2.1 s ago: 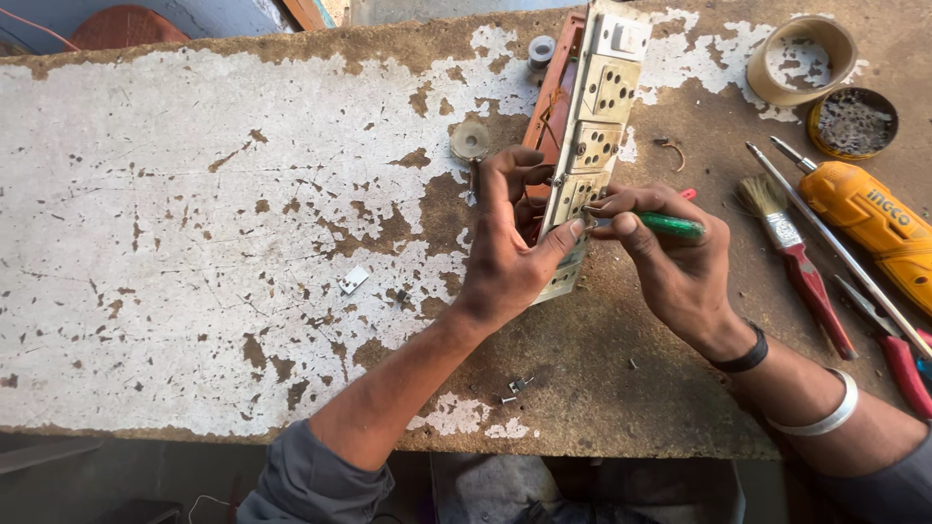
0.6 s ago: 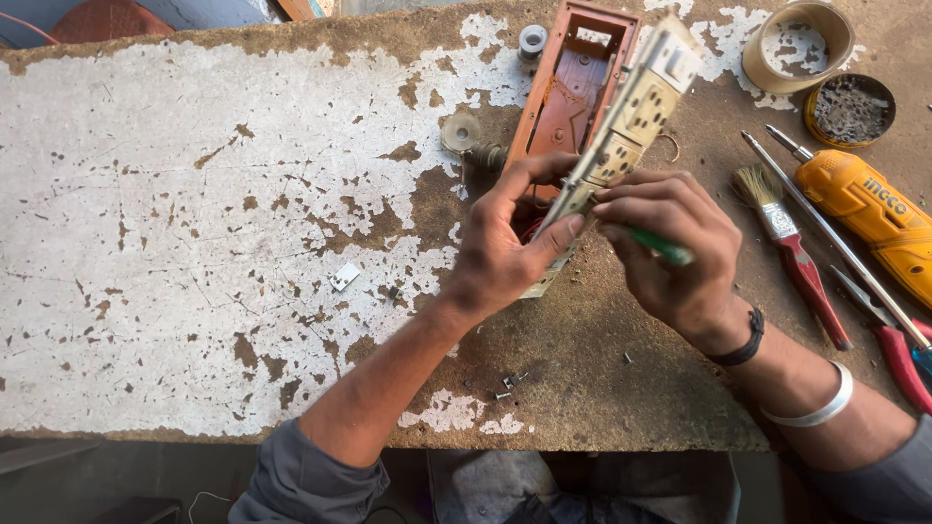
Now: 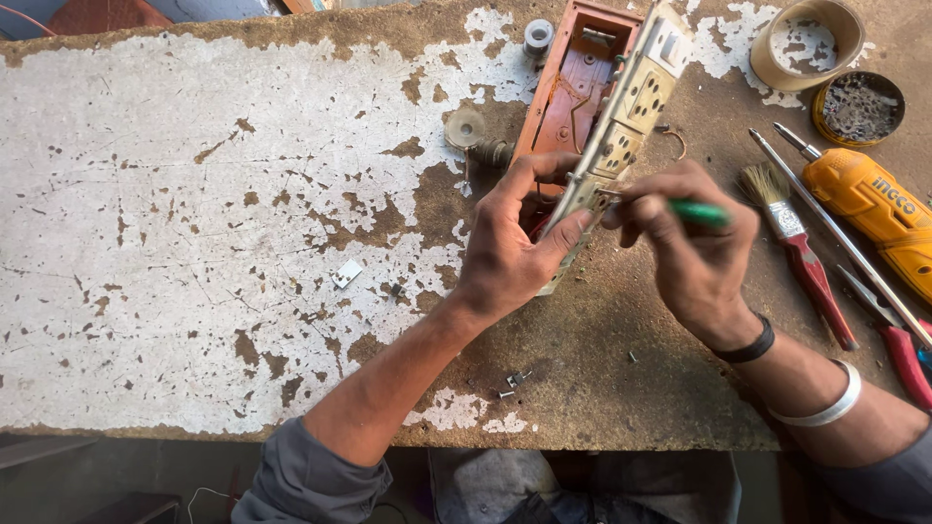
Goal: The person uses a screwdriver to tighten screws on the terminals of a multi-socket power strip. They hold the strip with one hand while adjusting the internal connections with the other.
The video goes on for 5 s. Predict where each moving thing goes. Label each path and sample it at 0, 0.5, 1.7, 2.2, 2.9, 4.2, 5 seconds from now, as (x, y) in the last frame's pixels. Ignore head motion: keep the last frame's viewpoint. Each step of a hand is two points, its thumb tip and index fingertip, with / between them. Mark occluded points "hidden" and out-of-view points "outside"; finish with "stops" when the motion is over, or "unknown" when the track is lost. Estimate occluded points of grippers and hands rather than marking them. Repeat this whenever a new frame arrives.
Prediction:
cream multi-socket faceplate: (615, 151) (602, 153) (589, 152) (605, 152) (585, 146) (573, 141) (573, 139)
small green screwdriver: (677, 210) (679, 219) (667, 222) (645, 237) (628, 264) (601, 312) (600, 276)
left hand: (585, 216)/(574, 171) (570, 204)/(566, 160) (566, 200)/(558, 164) (573, 204)/(567, 163) (561, 192)/(554, 156) (546, 186)/(542, 145) (550, 186)/(547, 146)
right hand: (647, 204)/(631, 194) (634, 214)/(638, 202) (628, 216)/(626, 203) (597, 226)/(599, 212) (586, 265)/(586, 252) (563, 322)/(563, 299) (566, 284)/(558, 275)

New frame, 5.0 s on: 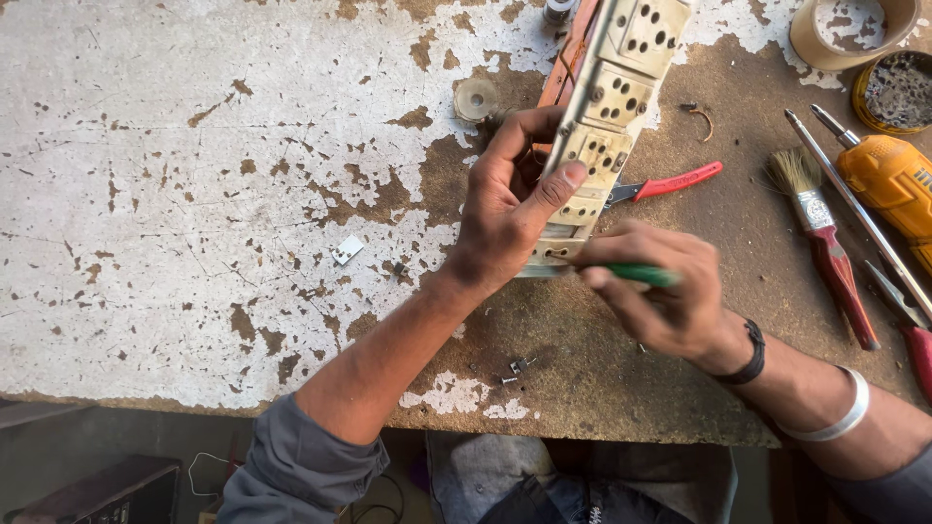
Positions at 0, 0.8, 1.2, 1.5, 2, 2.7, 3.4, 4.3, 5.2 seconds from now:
cream multi-socket faceplate: (607, 122) (597, 115) (595, 113) (608, 116) (613, 124) (620, 125) (627, 128) (634, 131) (634, 135)
small green screwdriver: (623, 271) (655, 277) (629, 302) (614, 285) (680, 255) (708, 218) (696, 223) (687, 219) (703, 226)
left hand: (579, 172)/(578, 129) (561, 161)/(564, 117) (558, 161)/(561, 116) (568, 165)/(569, 121) (579, 172)/(579, 133) (582, 173)/(581, 128) (590, 181)/(589, 142) (607, 204)/(589, 138) (609, 205)/(593, 144)
right hand: (586, 277)/(578, 267) (618, 269)/(615, 264) (584, 292)/(585, 269) (582, 286)/(573, 269) (648, 240)/(642, 228) (681, 204)/(691, 192) (669, 213)/(674, 198) (644, 207)/(663, 195) (657, 190)/(648, 188)

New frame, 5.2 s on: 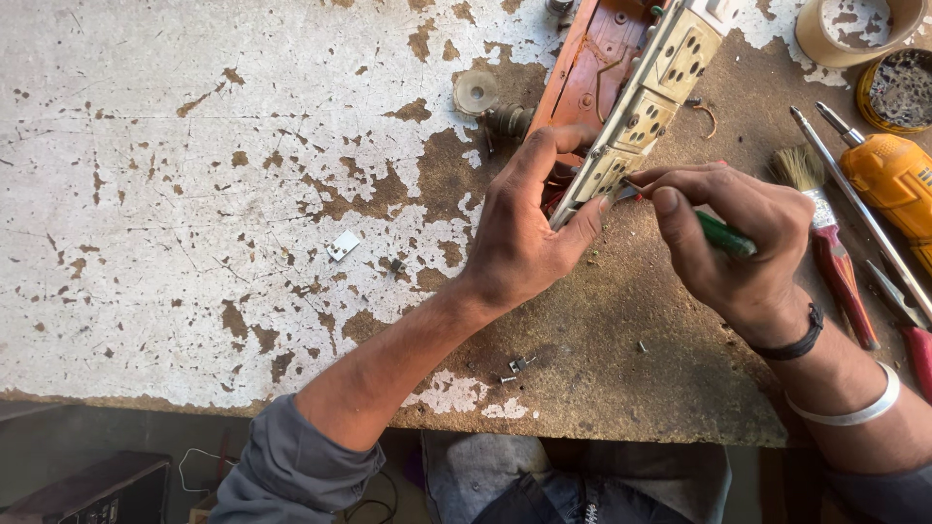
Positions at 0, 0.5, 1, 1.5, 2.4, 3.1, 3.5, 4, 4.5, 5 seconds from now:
cream multi-socket faceplate: (635, 131) (638, 131) (603, 121) (599, 118) (605, 121) (601, 119) (607, 122) (598, 119) (606, 122) (634, 132)
small green screwdriver: (703, 224) (724, 191) (655, 223) (659, 223) (677, 195) (626, 219) (614, 232) (624, 215) (658, 203) (685, 190)
left hand: (608, 203)/(592, 140) (605, 205)/(590, 145) (587, 180)/(571, 128) (579, 176)/(563, 120) (582, 180)/(568, 126) (581, 176)/(567, 125) (580, 179)/(570, 127) (579, 176)/(561, 127) (585, 184)/(572, 134) (592, 204)/(603, 109)
right hand: (657, 187)/(648, 185) (691, 160)/(669, 176) (619, 217)/(620, 201) (619, 221)/(618, 189) (655, 192)/(640, 177) (602, 236)/(618, 191) (580, 254)/(611, 200) (640, 231)/(607, 216) (662, 211)/(639, 196) (680, 190)/(677, 171)

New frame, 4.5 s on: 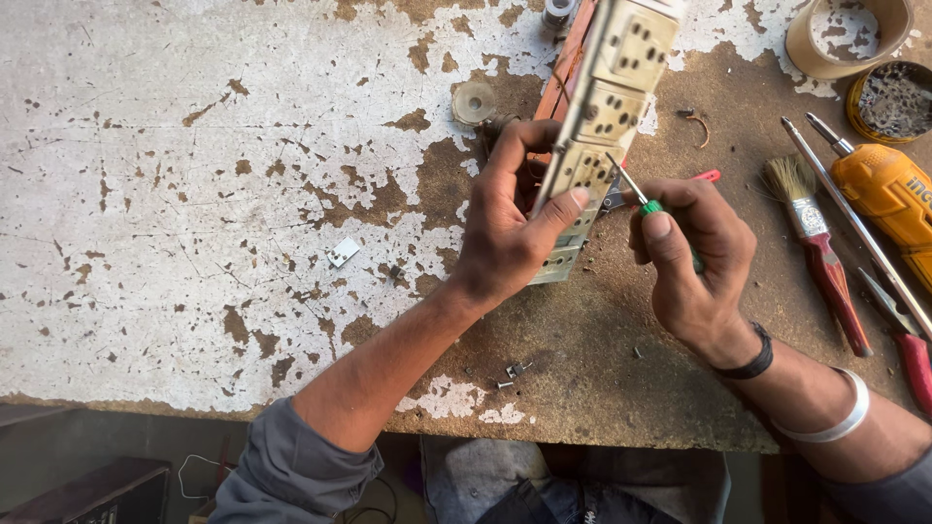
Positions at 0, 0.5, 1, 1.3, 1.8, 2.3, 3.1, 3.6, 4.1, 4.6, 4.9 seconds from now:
cream multi-socket faceplate: (603, 131) (630, 141) (625, 126) (590, 168) (571, 188) (562, 197) (547, 202) (549, 206) (558, 207) (572, 202) (573, 203)
small green screwdriver: (654, 210) (681, 197) (678, 197) (662, 202) (653, 227) (647, 240) (635, 237) (640, 236) (639, 258) (650, 257) (647, 257)
left hand: (583, 191)/(570, 143) (589, 211)/(600, 118) (584, 199)/(591, 126) (572, 214)/(566, 146) (523, 179)/(550, 171) (524, 193)/(538, 182) (520, 198)/(532, 190) (526, 195)/(540, 176) (537, 200)/(547, 189) (554, 189)/(563, 185) (560, 190)/(568, 186)
right hand: (658, 218)/(636, 203) (676, 198)/(673, 179) (663, 211)/(670, 170) (639, 219)/(641, 174) (637, 247)/(634, 206) (628, 259)/(625, 214) (616, 262)/(618, 214) (618, 250)/(640, 217) (621, 270)/(643, 253) (627, 254)/(655, 233) (623, 257)/(650, 232)

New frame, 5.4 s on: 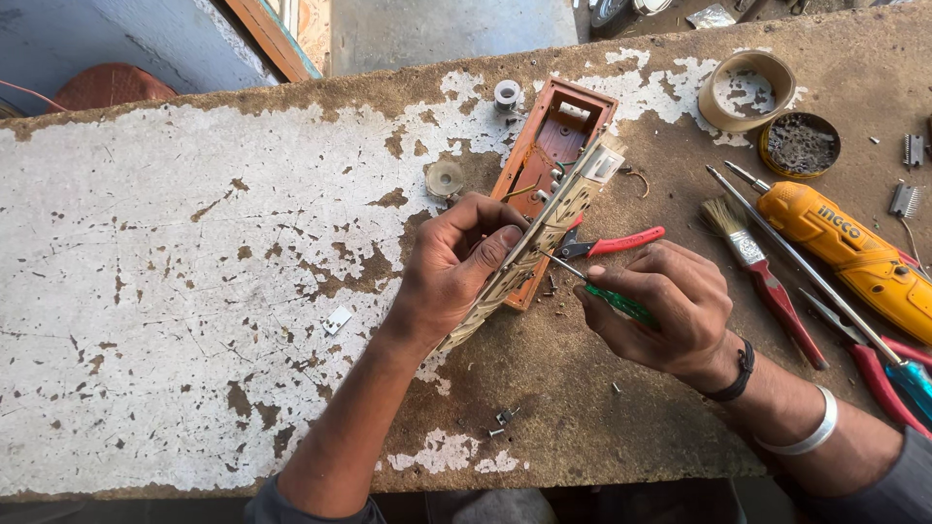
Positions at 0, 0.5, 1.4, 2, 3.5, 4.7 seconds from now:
cream multi-socket faceplate: (536, 245) (531, 244) (499, 274) (504, 272) (516, 272) (518, 265)
small green screwdriver: (604, 294) (601, 275) (595, 245) (597, 254) (595, 258) (574, 252)
left hand: (517, 237)/(522, 232) (514, 233)/(522, 228) (489, 227)/(496, 231) (500, 236)/(494, 236) (520, 236)/(513, 239) (529, 237)/(521, 244)
right hand: (581, 289)/(597, 274) (579, 286)/(588, 271) (588, 265)/(592, 241) (582, 272)/(586, 251) (576, 268)/(571, 240) (580, 254)/(558, 275)

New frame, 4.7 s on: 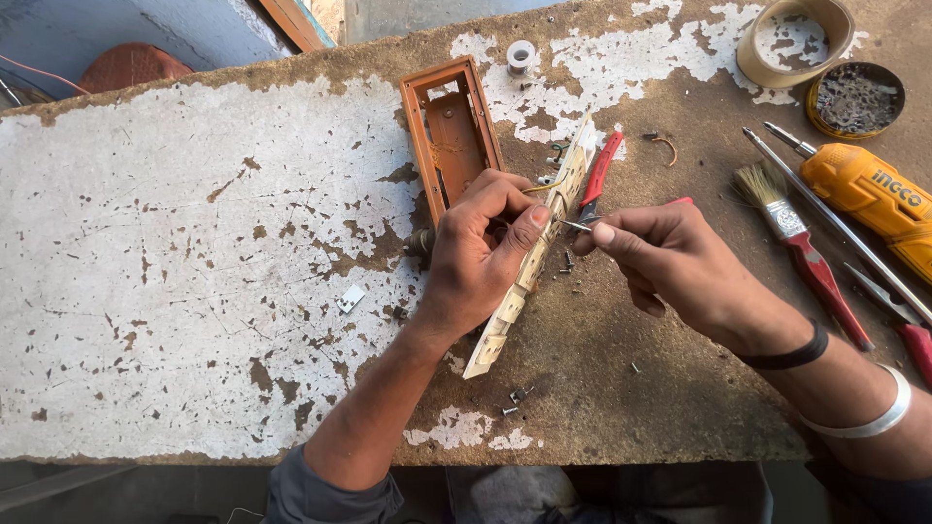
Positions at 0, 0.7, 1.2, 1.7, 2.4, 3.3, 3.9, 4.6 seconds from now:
cream multi-socket faceplate: (534, 245) (538, 230) (562, 230) (555, 248) (550, 253) (542, 258) stops
small green screwdriver: (594, 230) (654, 189) (643, 210) (641, 235) (637, 249) (613, 232) stops
left hand: (545, 215)/(538, 222) (526, 221)/(528, 200) (550, 224)/(548, 196) (536, 224)/(526, 228) (523, 229)/(510, 239) (525, 208)/(535, 196) (543, 222)/(548, 201) (524, 253)/(536, 238)
right hand: (601, 232)/(578, 254) (618, 196)/(624, 198) (598, 229)/(593, 224) (594, 261)/(589, 241) (585, 272)/(589, 251) (580, 239)/(571, 216) (578, 243)/(571, 216) (584, 245)/(580, 220)

